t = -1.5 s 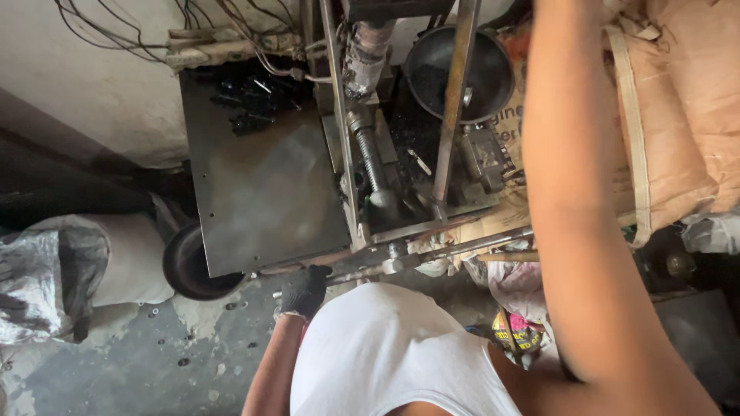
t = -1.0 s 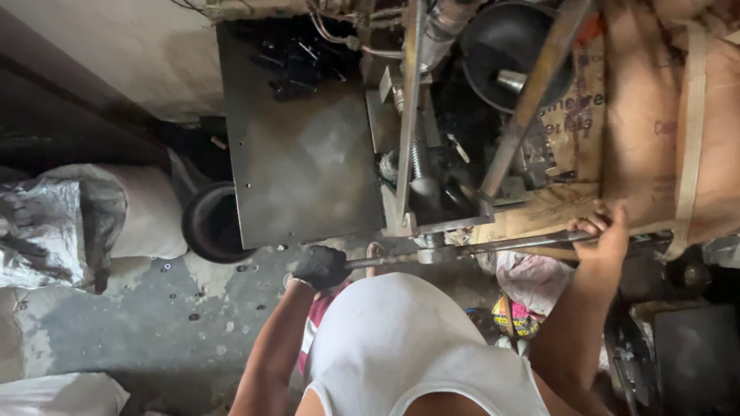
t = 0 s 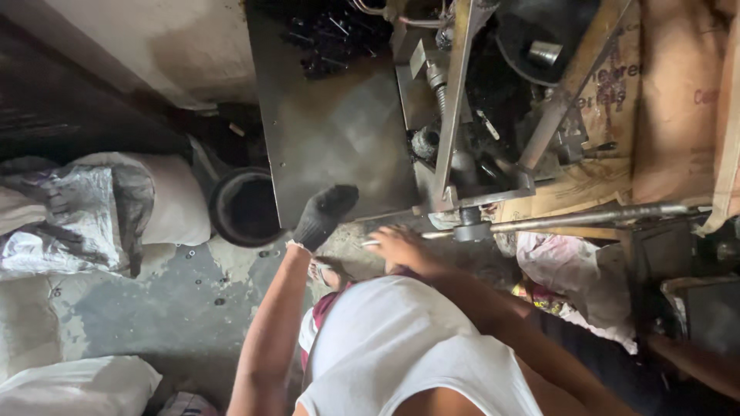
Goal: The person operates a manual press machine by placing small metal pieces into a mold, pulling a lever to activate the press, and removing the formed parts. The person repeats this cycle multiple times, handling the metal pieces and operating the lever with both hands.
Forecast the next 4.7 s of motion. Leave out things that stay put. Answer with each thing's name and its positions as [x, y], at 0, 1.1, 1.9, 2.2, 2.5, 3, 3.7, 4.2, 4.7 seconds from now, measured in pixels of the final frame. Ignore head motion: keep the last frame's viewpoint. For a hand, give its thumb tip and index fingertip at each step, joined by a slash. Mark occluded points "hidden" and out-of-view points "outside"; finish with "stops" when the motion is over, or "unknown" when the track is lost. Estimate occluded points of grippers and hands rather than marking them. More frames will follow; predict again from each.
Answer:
metal mold upper half with sprue hole: [425, 54] [425, 54] [388, 83] [359, 153] [352, 157] [369, 155] [351, 161] [324, 173] [333, 177]
metal mold lower half with round cavities: hidden hidden [394, 76] [367, 156] [362, 153] [389, 162] [370, 155] stops
left hand: [351, 202]/[356, 190] [419, 122]/[413, 106] [391, 90]/[379, 59] [369, 181]/[339, 146] [373, 173]/[340, 132] [398, 174]/[385, 116] [366, 185]/[347, 129] [340, 202]/[298, 148] [344, 203]/[305, 155]
right hand: [374, 244]/[375, 236] [538, 54]/[536, 51] [506, 75]/[504, 67] [489, 167]/[488, 159] [486, 160]/[490, 155] [485, 157]/[488, 153] [458, 185]/[457, 181] [385, 154]/[390, 149] [389, 156]/[393, 152]

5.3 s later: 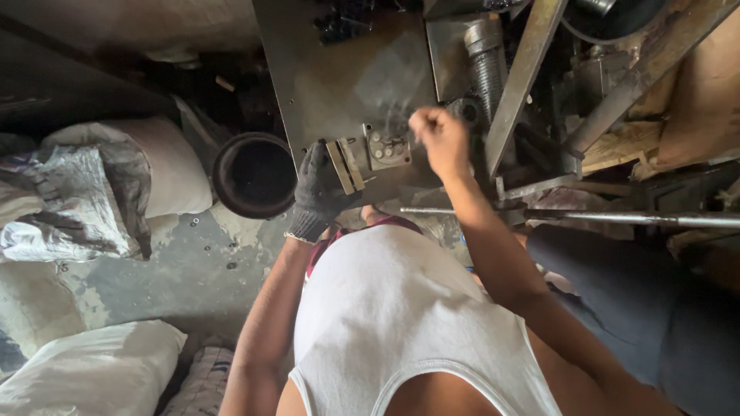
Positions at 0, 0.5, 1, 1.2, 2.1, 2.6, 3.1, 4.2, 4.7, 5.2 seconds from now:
long steel screw handle bar: [572, 215] [572, 215] [572, 215] [572, 215] [572, 215] [572, 215] [572, 215] [572, 215] [581, 205] [492, 202]
metal mold upper half with sprue hole: [346, 165] [348, 168] [352, 166] [349, 160] [367, 153] [435, 44] [450, 11] [467, 21] stops
metal mold lower half with round cavities: [387, 146] [387, 146] [389, 149] [385, 149] [381, 160] [450, 50] [463, 7] hidden hidden hidden
black molded ring cluster: [398, 118] [396, 4] hidden hidden hidden hidden hidden hidden hidden hidden
left hand: [361, 193]/[321, 145] [363, 193]/[332, 147] [365, 191]/[342, 149] [358, 190]/[323, 140] [381, 174]/[352, 147] [443, 72]/[418, 46] [454, 35]/outside [422, 101]/[419, 79] [359, 179]/[356, 158] [354, 192]/[354, 175]
right hand: [412, 119]/[414, 114] [400, 16]/[407, 1] [407, 165]/[388, 123] [408, 170]/[383, 129] [471, 189]/[470, 155] [531, 146]/[540, 134] [525, 148]/[532, 139] [545, 147]/[549, 137] [585, 230]/[612, 212] [437, 228]/[424, 218]

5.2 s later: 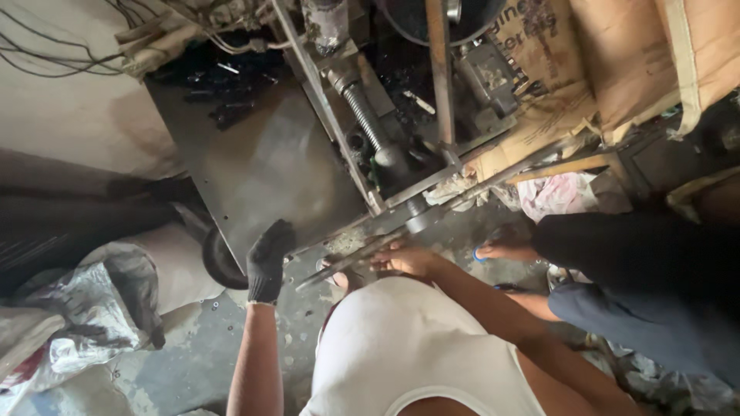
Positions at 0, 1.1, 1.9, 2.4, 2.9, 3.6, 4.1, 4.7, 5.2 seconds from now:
long steel screw handle bar: [437, 213] [470, 215] [442, 208] [449, 214] stops
small press control lever: hidden hidden hidden [541, 69] [496, 53] [498, 45] stops
left hand: [284, 239]/[283, 223] [364, 271]/[355, 274] [331, 237]/[320, 219] [354, 120]/[340, 116] [355, 128]/[343, 128] [357, 125]/[351, 128] stops
right hand: [383, 252]/[372, 245] [597, 138]/[588, 137] [577, 126]/[563, 126] [571, 101]/[556, 95] [494, 55]/[490, 47] [498, 41]/[494, 32] [502, 40]/[498, 32] stops

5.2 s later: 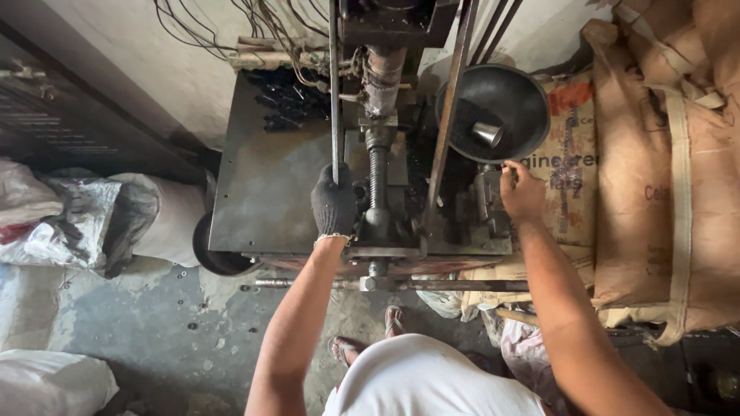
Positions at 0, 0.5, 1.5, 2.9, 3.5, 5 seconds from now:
long steel screw handle bar: [397, 284] [397, 284] [397, 284] [425, 289] [465, 297] [449, 293]
left hand: [343, 165]/[343, 169] [344, 168]/[343, 170] [348, 171]/[344, 169] [310, 282]/[309, 270] [313, 282]/[310, 281] [275, 236]/[283, 228]
right hand: [506, 169]/[508, 161] [508, 171]/[507, 165] [502, 193]/[506, 186] [544, 226]/[522, 229] [631, 279]/[592, 286] [545, 265]/[548, 267]

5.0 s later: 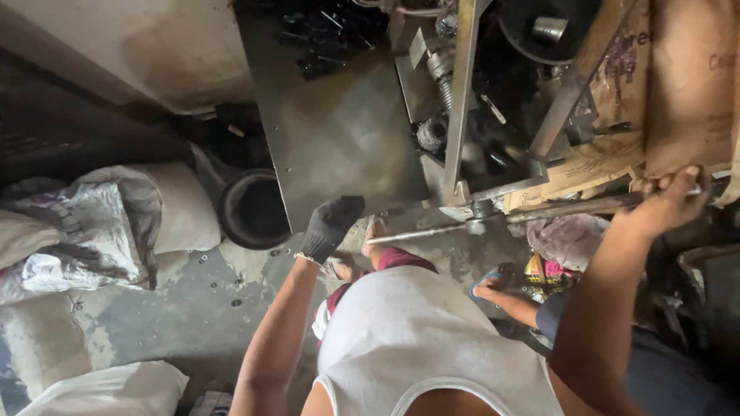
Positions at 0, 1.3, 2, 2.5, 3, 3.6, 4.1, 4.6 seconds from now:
long steel screw handle bar: [532, 215] [546, 222] stops
metal mold upper half with sprue hole: [427, 45] [392, 61] [339, 176] [336, 182] [328, 189] [357, 163] [361, 172] [319, 191]
metal mold lower half with round cavities: hidden [392, 52] [334, 169] [345, 179] [337, 185] [372, 166] [377, 179] [360, 174]
left hand: [356, 214]/[360, 203] [386, 66]/[384, 45] [344, 188]/[316, 170] [355, 208]/[327, 183] [346, 211]/[307, 164] [378, 184]/[358, 135] [378, 195]/[380, 139] [338, 215]/[300, 164]
right hand: [684, 172]/[682, 173] [448, 44]/[441, 45] [491, 29]/[487, 32] unknown

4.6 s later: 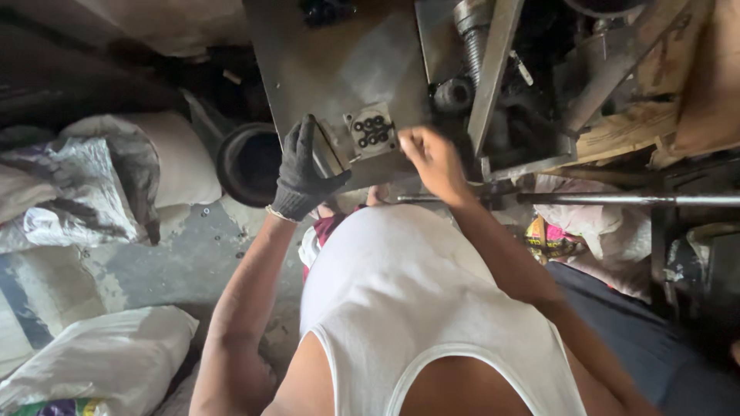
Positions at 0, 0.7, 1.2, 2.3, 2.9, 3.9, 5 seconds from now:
long steel screw handle bar: [572, 199] [572, 199] [572, 199] [572, 199] [572, 199] [572, 199] [567, 180]
metal mold upper half with sprue hole: [327, 148] [327, 142] [325, 137] [353, 145] [414, 16] outside outside
metal mold lower half with round cavities: [371, 132] [371, 132] [373, 125] [361, 148] [416, 37] outside hidden
black molded ring cluster: [371, 131] [379, 44] hidden hidden hidden hidden hidden
left hand: [347, 174]/[308, 117] [348, 179]/[302, 124] [349, 176]/[318, 126] [343, 180]/[335, 128] [419, 59]/[389, 38] [436, 5]/outside [337, 144]/[336, 128]
right hand: [402, 145]/[401, 140] [388, 36]/[391, 44] [393, 127]/[383, 92] [378, 160]/[380, 125] [522, 115]/[535, 99] [520, 118]/[527, 124] [598, 200]/[622, 186]

